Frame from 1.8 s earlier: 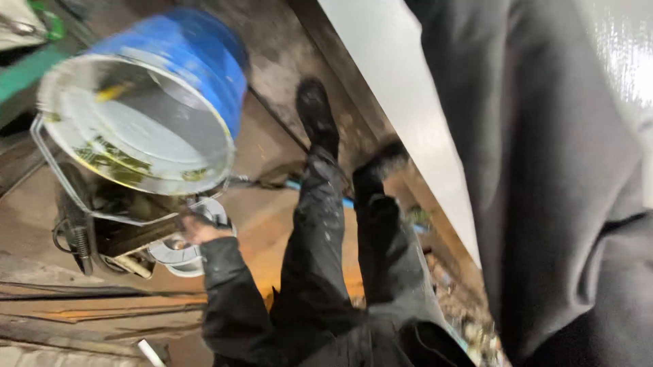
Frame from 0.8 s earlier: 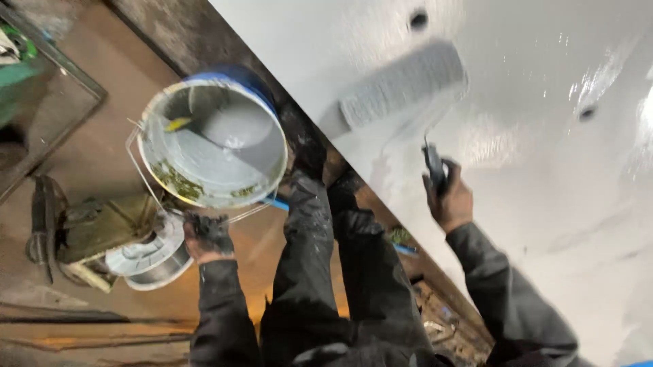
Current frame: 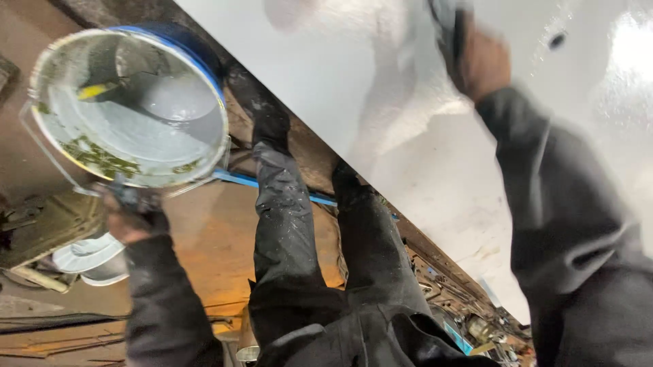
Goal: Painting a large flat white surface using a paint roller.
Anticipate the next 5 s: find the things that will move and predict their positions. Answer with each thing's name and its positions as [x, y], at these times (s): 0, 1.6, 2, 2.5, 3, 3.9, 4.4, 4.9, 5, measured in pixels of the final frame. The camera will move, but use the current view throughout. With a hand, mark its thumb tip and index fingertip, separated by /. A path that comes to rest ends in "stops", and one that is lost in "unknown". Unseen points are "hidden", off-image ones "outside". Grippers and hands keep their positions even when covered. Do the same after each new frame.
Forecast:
blue paint bucket: [131, 104] [54, 91] [100, 114] [188, 164] [211, 153] [175, 143] [188, 163] [281, 156] [297, 156]
paint roller: [444, 20] hidden [483, 49] outside outside [369, 123] [407, 196] [253, 194] [252, 184]
left hand: [99, 192]/[115, 186] outside/[40, 196] [5, 216]/[47, 210] [152, 212]/[169, 210] [187, 212]/[199, 215] [141, 196]/[153, 197] [174, 190]/[178, 189] [244, 198]/[243, 192] [251, 199]/[250, 193]

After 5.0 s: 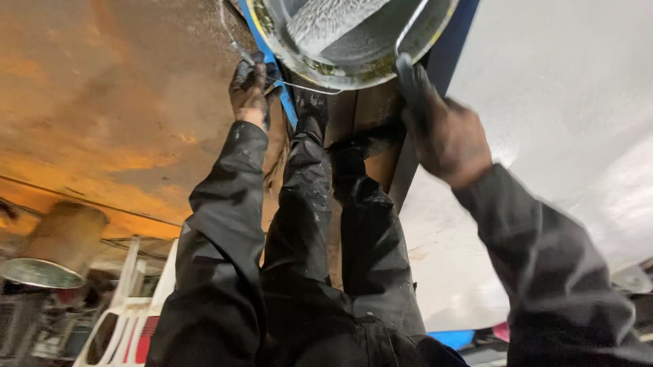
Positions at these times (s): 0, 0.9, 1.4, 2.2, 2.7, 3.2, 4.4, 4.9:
blue paint bucket: [352, 43] [369, 49] [362, 48] [368, 44] [362, 39] [332, 30] outside outside
paint roller: [337, 18] [390, 15] [388, 20] [331, 3] outside outside outside [346, 72]
left hand: [259, 66]/[257, 58] [271, 85]/[271, 78] [267, 85]/[269, 81] [264, 90]/[264, 81] [261, 91]/[260, 77] [250, 94]/[248, 80] [194, 170]/[198, 158] [181, 155]/[179, 142]
right hand: [410, 115]/[416, 87] [401, 60]/[408, 41] [394, 56]/[398, 31] [386, 61]/[386, 48] [375, 41]/[381, 38] [360, 38]/[365, 28] [367, 119]/[361, 84] [395, 185]/[389, 160]

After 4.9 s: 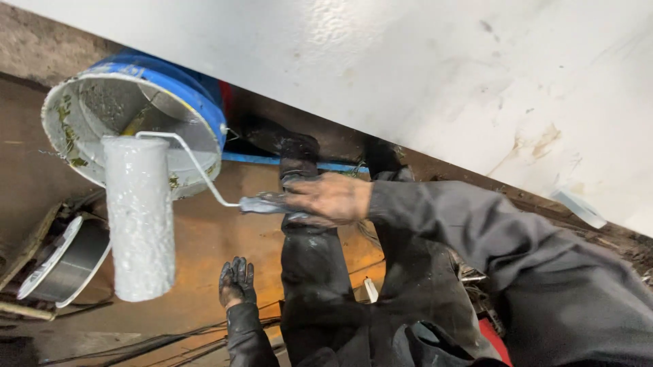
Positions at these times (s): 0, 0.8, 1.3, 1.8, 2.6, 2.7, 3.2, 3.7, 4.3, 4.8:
paint roller: [140, 216] [531, 122] [515, 7] [534, 21] [559, 38] [582, 45] [451, 133] [444, 106] [431, 61] [453, 46]
left hand: [225, 273]/[227, 262] [242, 267]/[234, 263] [246, 268]/[241, 262] [230, 266]/[227, 258] [271, 256]/[262, 251] [264, 251]/[256, 245] [251, 234]/[243, 231] [256, 238]/[251, 233] [270, 265]/[268, 258] [272, 282]/[268, 275]
right hand: [319, 216]/[297, 200] [571, 205]/[578, 179] [520, 30]/[535, 3] unknown

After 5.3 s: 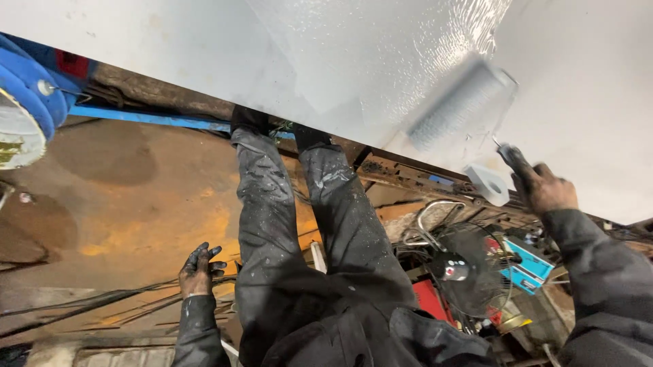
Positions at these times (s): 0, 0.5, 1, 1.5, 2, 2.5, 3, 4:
paint roller: [459, 107] [151, 66] [385, 118] [282, 73] [292, 82] [401, 139] [220, 36] outside
left hand: [205, 252]/[206, 246] [214, 255]/[217, 248] [222, 261]/[223, 253] [196, 250]/[198, 243] [197, 254]/[199, 247] [225, 249]/[228, 241] [214, 249]/[217, 244] [212, 258]/[217, 250]
right hand: [516, 179]/[518, 160] [267, 87]/[249, 66] [447, 178]/[450, 163] [363, 133]/[360, 108] [381, 131]/[376, 107] [460, 217]/[462, 198] [241, 71]/[232, 37] outside

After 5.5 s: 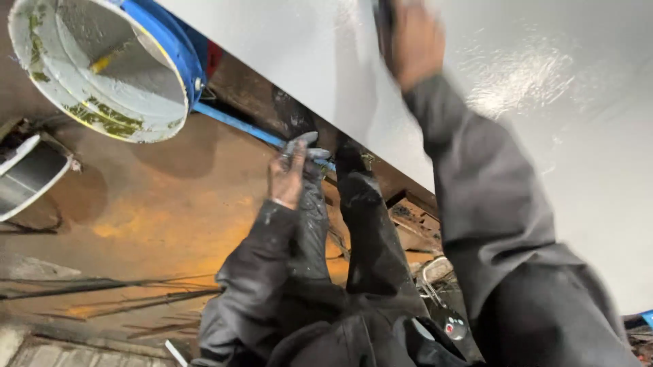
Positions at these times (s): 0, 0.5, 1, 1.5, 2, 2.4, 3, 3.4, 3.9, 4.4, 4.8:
paint roller: hidden [358, 67] outside outside outside outside outside [506, 3] outside [506, 1] [433, 38]
left hand: [302, 155]/[295, 170] [347, 194]/[329, 183] [433, 50]/[390, 1] unknown

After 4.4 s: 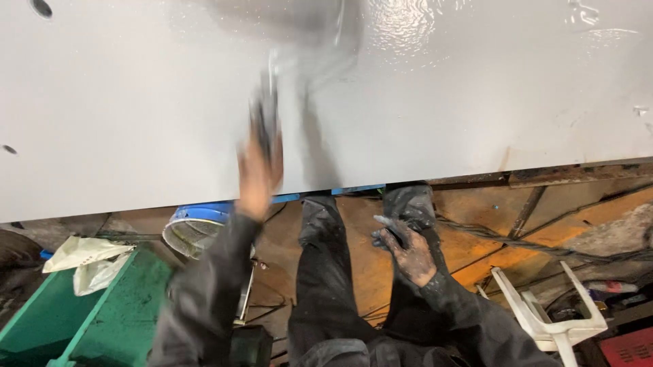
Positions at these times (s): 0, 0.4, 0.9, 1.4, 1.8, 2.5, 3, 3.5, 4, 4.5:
paint roller: [270, 15] [277, 86] [297, 25] [365, 64] [362, 79] [358, 106] [350, 120] [342, 134] [342, 144] [341, 154]
left hand: [273, 144]/[268, 119] [273, 190]/[267, 165] [302, 80]/[280, 51] [329, 174]/[318, 141] [417, 66]/[422, 43] [359, 205]/[344, 179] [359, 56]/[336, 28] [359, 218]/[341, 194] [313, 78]/[298, 55] [345, 253]/[338, 229]
right hand: [386, 235]/[379, 218] [402, 237]/[398, 222] [410, 230]/[406, 216] [411, 245]/[413, 229] [418, 243]/[415, 230] [420, 239]/[413, 224] [434, 245]/[431, 231] [435, 243]/[428, 231] [443, 246]/[436, 232] [434, 251]/[426, 239]

